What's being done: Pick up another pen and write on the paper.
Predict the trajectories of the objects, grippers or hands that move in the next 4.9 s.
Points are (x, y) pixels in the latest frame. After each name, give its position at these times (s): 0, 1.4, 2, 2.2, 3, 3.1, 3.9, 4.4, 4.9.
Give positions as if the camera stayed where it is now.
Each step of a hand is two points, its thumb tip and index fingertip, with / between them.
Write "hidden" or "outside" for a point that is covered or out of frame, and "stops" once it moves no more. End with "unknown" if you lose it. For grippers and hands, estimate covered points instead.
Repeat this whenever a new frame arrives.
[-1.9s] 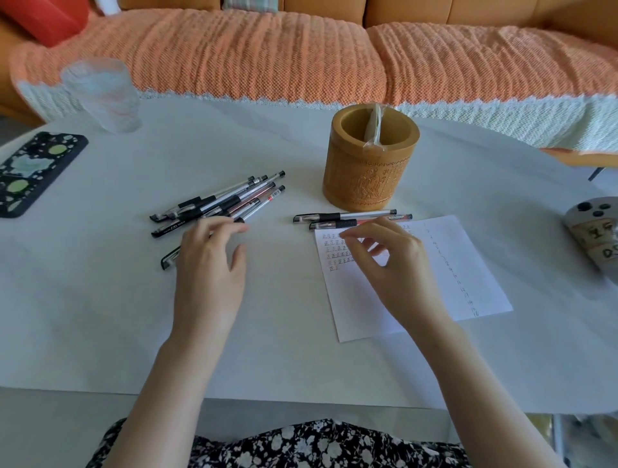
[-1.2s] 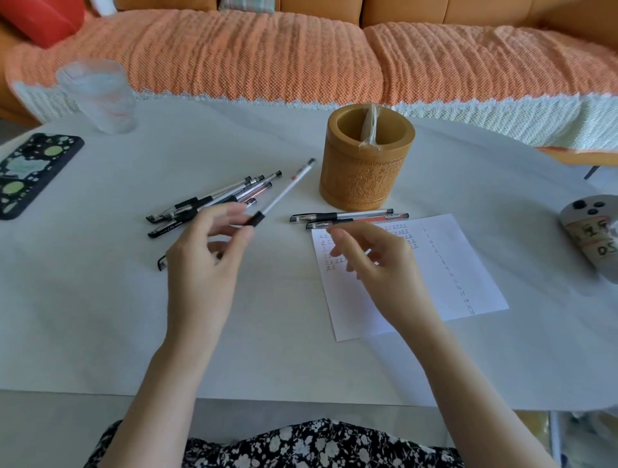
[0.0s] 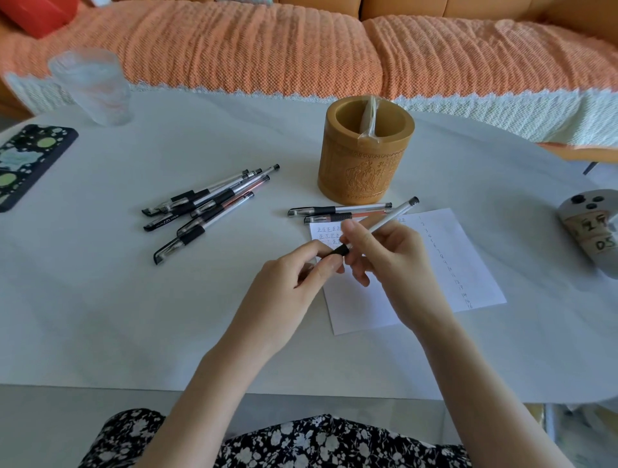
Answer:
clear gel pen with black grip: (362, 236) (398, 231) stops
left hand: (343, 251)/(346, 270) (345, 293)/(329, 264) stops
right hand: (342, 224)/(344, 245) (354, 227)/(365, 256) (357, 227)/(369, 255) (356, 230)/(371, 256) (358, 231)/(372, 257) (358, 230)/(372, 257) (357, 233)/(370, 256) (358, 234)/(373, 257) (359, 235)/(374, 258)

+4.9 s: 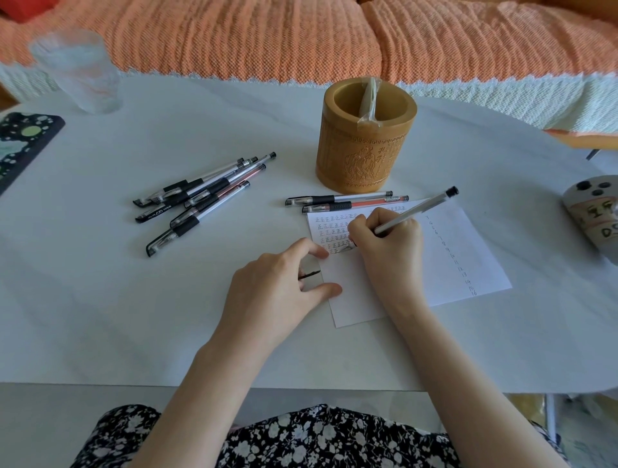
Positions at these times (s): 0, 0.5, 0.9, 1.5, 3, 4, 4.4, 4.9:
clear gel pen with black grip: (402, 217) (408, 223) (405, 226) (377, 213) (353, 209) stops
clear gel pen with black grip: (198, 217) (198, 217) (198, 217) (198, 217) (198, 217) (313, 219) (338, 225) (360, 221)
left hand: (347, 285)/(328, 252) (337, 265)/(347, 244) (344, 263)/(351, 239) (332, 245)/(334, 260) (193, 226)/(197, 207) (290, 227)/(298, 218) (323, 237)/(324, 251) (334, 238)/(342, 244)
right hand: (359, 224)/(375, 248) (352, 212)/(386, 239) (352, 219)/(386, 244) (360, 214)/(338, 226) (354, 207)/(348, 194) (327, 207)/(320, 207) (345, 201)/(335, 221) (330, 220)/(349, 224)

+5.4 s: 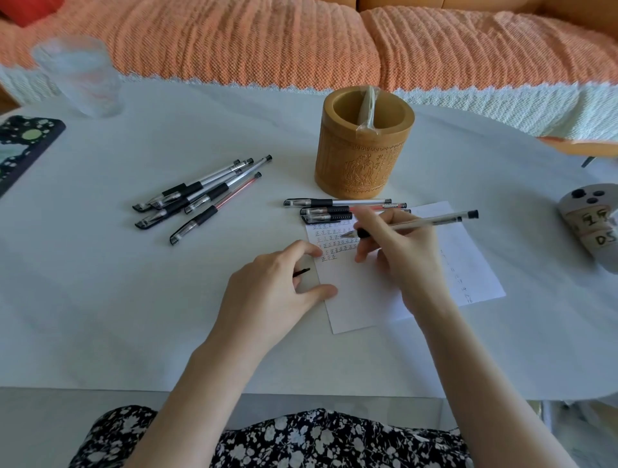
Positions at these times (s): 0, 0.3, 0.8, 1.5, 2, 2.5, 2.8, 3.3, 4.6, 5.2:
clear gel pen with black grip: (409, 225) (406, 223) (400, 226) (400, 226) (398, 226) (400, 225) (401, 224) (400, 225) (418, 220) (384, 236)
left hand: (342, 283)/(325, 249) (342, 283)/(325, 249) (340, 284)/(324, 250) (340, 284)/(322, 251) (339, 285)/(322, 252) (339, 285)/(322, 254) (339, 285)/(322, 254) (339, 286)/(322, 254) (336, 272)/(330, 254) (336, 272)/(339, 240)
right hand: (359, 207)/(365, 235) (354, 216)/(370, 246) (354, 224)/(372, 250) (356, 223)/(373, 247) (355, 228)/(377, 247) (356, 225)/(376, 247) (354, 224)/(369, 247) (354, 228)/(373, 249) (374, 191)/(370, 227) (332, 225)/(346, 251)

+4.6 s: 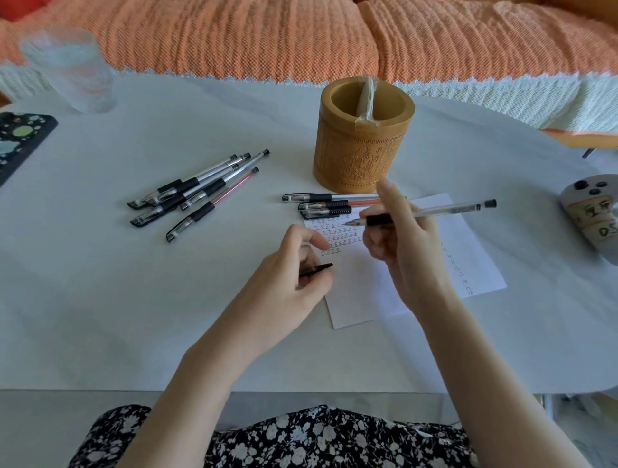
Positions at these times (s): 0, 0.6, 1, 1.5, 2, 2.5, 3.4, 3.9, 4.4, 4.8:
clear gel pen with black grip: (420, 213) (384, 230) (375, 219) (362, 208) (348, 224) (355, 205) (356, 223) stops
red-ink gel pen with black grip: (212, 204) (212, 204) (212, 204) (212, 204) (212, 204) (212, 202) (287, 198) (344, 220) (348, 219) (380, 221)
left hand: (336, 268)/(330, 249) (337, 268)/(339, 235) (328, 247)/(333, 255) (321, 228)/(324, 242) (317, 233)/(315, 246) (215, 223)/(218, 200) (262, 208)/(271, 195) (320, 236)/(331, 254) (325, 231)/(340, 244) (346, 242)/(340, 249)
right hand: (374, 185)/(370, 221) (332, 219)/(346, 246) (349, 219)/(333, 234) (346, 208)/(335, 240) (343, 231)/(339, 216) (350, 208)/(350, 191) (335, 205)/(341, 197) (340, 209)/(334, 217) (348, 204)/(336, 220) (333, 224)/(360, 224)

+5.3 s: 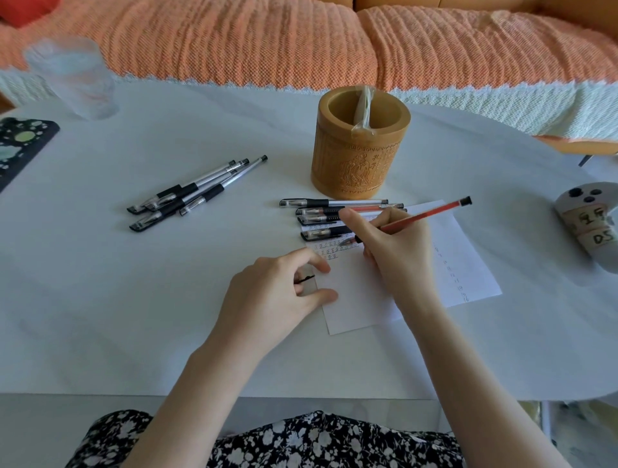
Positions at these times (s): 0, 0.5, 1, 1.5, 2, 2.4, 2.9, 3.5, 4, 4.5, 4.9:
red-ink gel pen with black grip: (406, 222) (403, 224) (399, 223) (401, 223) (402, 223) (403, 222) (401, 223) (400, 222) (403, 223) (420, 220) (398, 229)
left hand: (342, 292)/(329, 271) (341, 291)/(328, 269) (342, 291)/(327, 270) (341, 291)/(327, 270) (342, 291)/(327, 269) (340, 291)/(326, 271) (341, 291)/(326, 270) (341, 291)/(327, 273) (340, 291)/(327, 273) (335, 272)/(327, 243) (336, 282)/(344, 246)
right hand: (344, 208)/(372, 239) (360, 224)/(372, 244) (358, 223)/(372, 243) (360, 223)/(375, 246) (359, 230)/(379, 246) (362, 227)/(376, 243) (359, 226)/(370, 244) (359, 229)/(374, 245) (360, 230)/(374, 244) (368, 203)/(393, 232) (339, 224)/(371, 251)

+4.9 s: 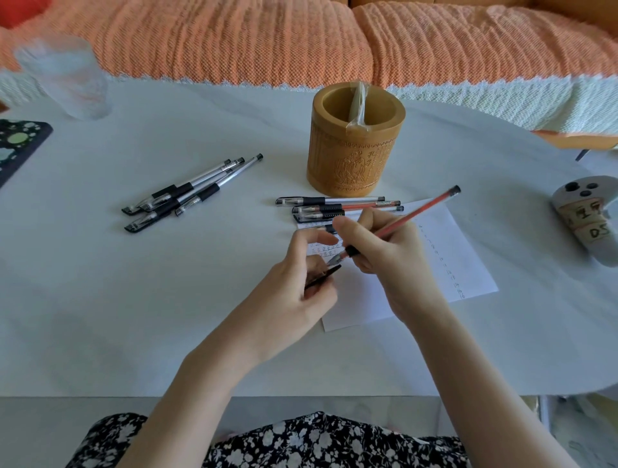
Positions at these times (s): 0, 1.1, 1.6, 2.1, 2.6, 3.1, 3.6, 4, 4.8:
red-ink gel pen with black grip: (394, 226) (363, 231) (347, 223) (342, 210) (345, 220) stops
clear gel pen with black grip: (219, 184) (219, 184) (219, 184) (219, 184) (219, 184) (224, 199) (224, 193) (350, 218) (394, 221)
clear gel pen with black grip: (178, 204) (178, 204) (178, 204) (178, 204) (183, 211) (186, 216) stops
left hand: (333, 280)/(340, 244) (326, 250)/(324, 266) (318, 236)/(311, 254) (245, 225)/(252, 217) (208, 213)/(213, 191) (217, 214)/(217, 196) (210, 198)/(206, 192) (329, 244)/(324, 228) (356, 259)/(333, 244)
right hand: (335, 222)/(367, 248) (338, 232)/(333, 239) (340, 237)/(334, 212) (341, 218)/(334, 198) (347, 220)/(336, 213) (346, 224)/(333, 220) (343, 224)/(331, 222) (349, 202)/(338, 220) (354, 213)/(374, 219)

